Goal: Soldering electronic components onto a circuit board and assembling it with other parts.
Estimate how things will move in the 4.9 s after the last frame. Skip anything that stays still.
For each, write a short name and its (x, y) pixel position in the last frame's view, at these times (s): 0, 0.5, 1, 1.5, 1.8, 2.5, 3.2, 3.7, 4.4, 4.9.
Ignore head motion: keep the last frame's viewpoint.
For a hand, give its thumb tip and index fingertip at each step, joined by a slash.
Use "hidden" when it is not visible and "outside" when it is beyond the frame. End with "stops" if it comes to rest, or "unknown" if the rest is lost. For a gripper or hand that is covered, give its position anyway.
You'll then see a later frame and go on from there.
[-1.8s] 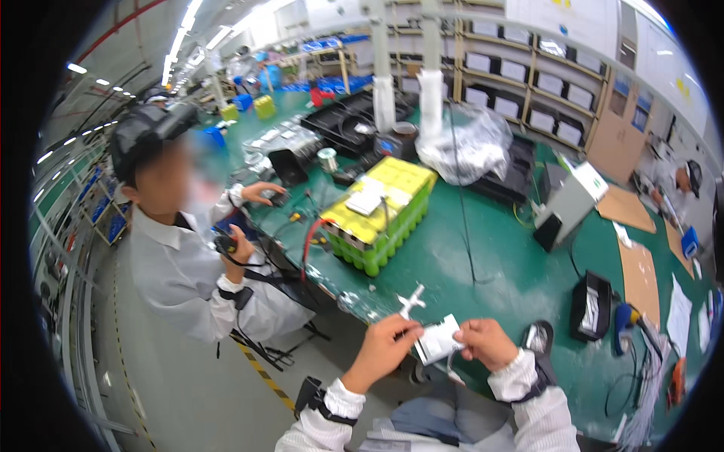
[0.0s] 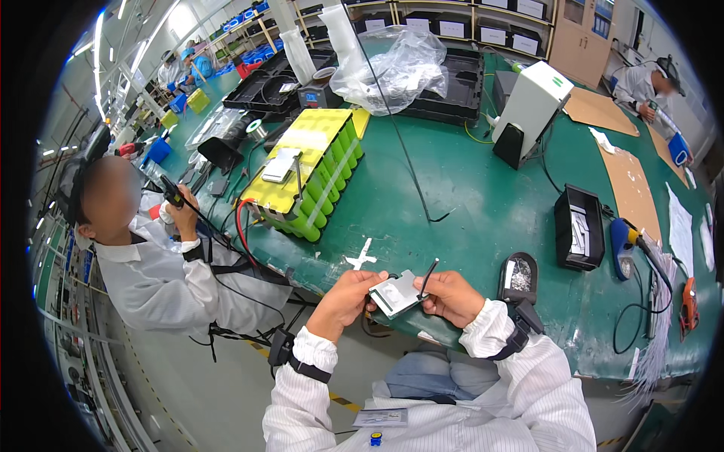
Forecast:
silver circuit board with two black wires: (396, 295) (393, 308) (398, 315) (400, 330) (396, 309) (408, 283) (404, 287) (399, 295) (339, 287) (288, 263)
left hand: (385, 271)/(388, 286) (379, 294)/(379, 294) (391, 330)/(383, 306) (399, 338)/(388, 321) (391, 313)/(378, 284) (413, 316)/(398, 295) (412, 314)/(413, 308) (389, 349)/(379, 328) (338, 297)/(331, 284) (285, 275)/(278, 261)
right hand: (416, 281)/(415, 290) (415, 296)/(411, 294) (414, 319)/(414, 302) (417, 333)/(420, 318) (412, 315)/(416, 303) (430, 271)/(431, 283) (425, 274)/(425, 285) (417, 280)/(418, 292) (351, 286)/(352, 289) (390, 307)/(393, 303)

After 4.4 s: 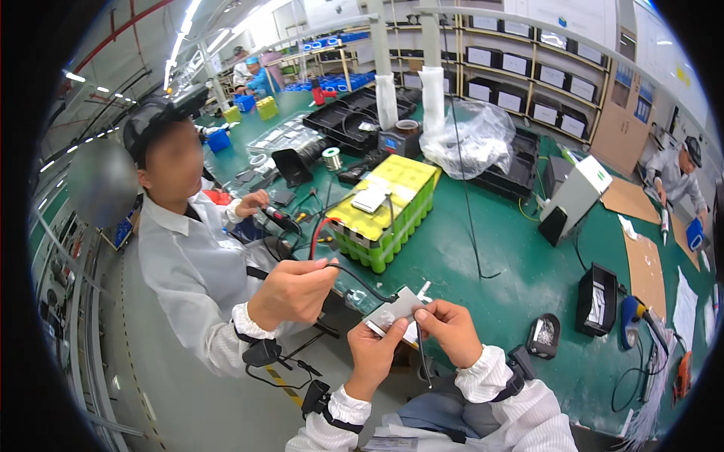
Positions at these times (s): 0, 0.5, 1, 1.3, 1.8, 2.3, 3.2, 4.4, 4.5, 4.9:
silver circuit board with two black wires: (395, 314) (355, 284) (261, 201) (254, 178) (274, 173) (293, 170) stops
left hand: (401, 321)/(397, 308) (358, 291)/(352, 278) (261, 203)/(263, 206) (257, 183)/(260, 186) (288, 196)/(298, 210) (453, 313)/(450, 313) (538, 279)/(518, 289) (521, 270)/(504, 276) (519, 270)/(502, 276) (527, 279)/(511, 283)
right hand: (417, 313)/(413, 317) (436, 340)/(436, 338) (469, 362)/(469, 359) (465, 366)/(466, 364) (466, 366)/(467, 363) (469, 361)/(470, 357) (552, 343)/(554, 345) (403, 212)/(396, 202) (402, 214)/(394, 204) (409, 215)/(394, 204)

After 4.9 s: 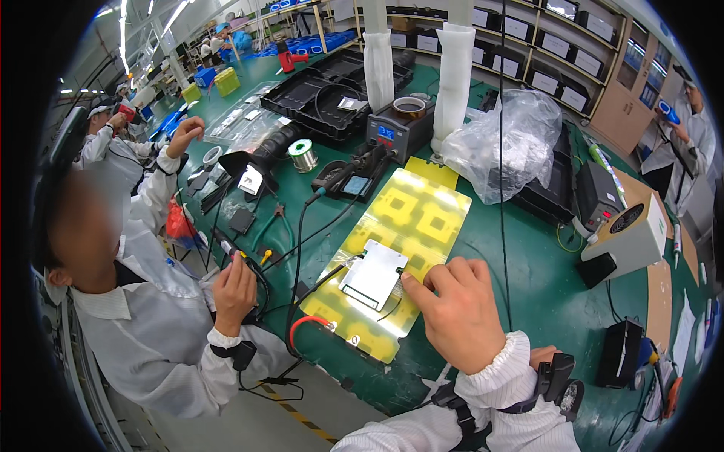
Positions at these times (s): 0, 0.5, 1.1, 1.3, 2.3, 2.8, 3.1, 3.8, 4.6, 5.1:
left hand: (566, 357)/(548, 364) (565, 356)/(548, 361) (572, 364)/(556, 369) (569, 363)/(553, 367) (566, 353)/(549, 364) (525, 302)/(510, 319) (509, 288)/(495, 306) (517, 279)/(508, 299) (551, 344)/(534, 361) (462, 415)/(452, 412)
right hand: (432, 297)/(409, 280) (423, 297)/(409, 280) (424, 294)/(410, 281) (425, 294)/(408, 279) outside/(476, 449) outside outside outside/(454, 451) outside outside

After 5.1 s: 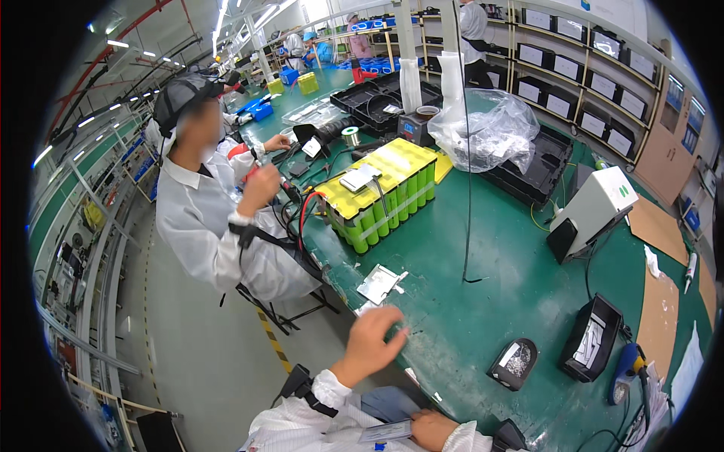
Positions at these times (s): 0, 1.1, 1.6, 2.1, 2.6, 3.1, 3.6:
silver circuit board without wires: (379, 284) (395, 278) (411, 322) (443, 323) (440, 344) (439, 345) (405, 353)
left hand: (405, 331)/(396, 321) (387, 298)/(378, 257) (418, 311)/(413, 281) (442, 322)/(436, 286) (432, 344)/(426, 296) (435, 346)/(433, 302) (405, 351)/(411, 318)
right hand: (413, 431)/(412, 431) (405, 431)/(409, 428) (400, 432)/(402, 428) (402, 439)/(404, 436) (458, 368)/(455, 360) (470, 358)/(461, 357) (442, 377)/(441, 381)

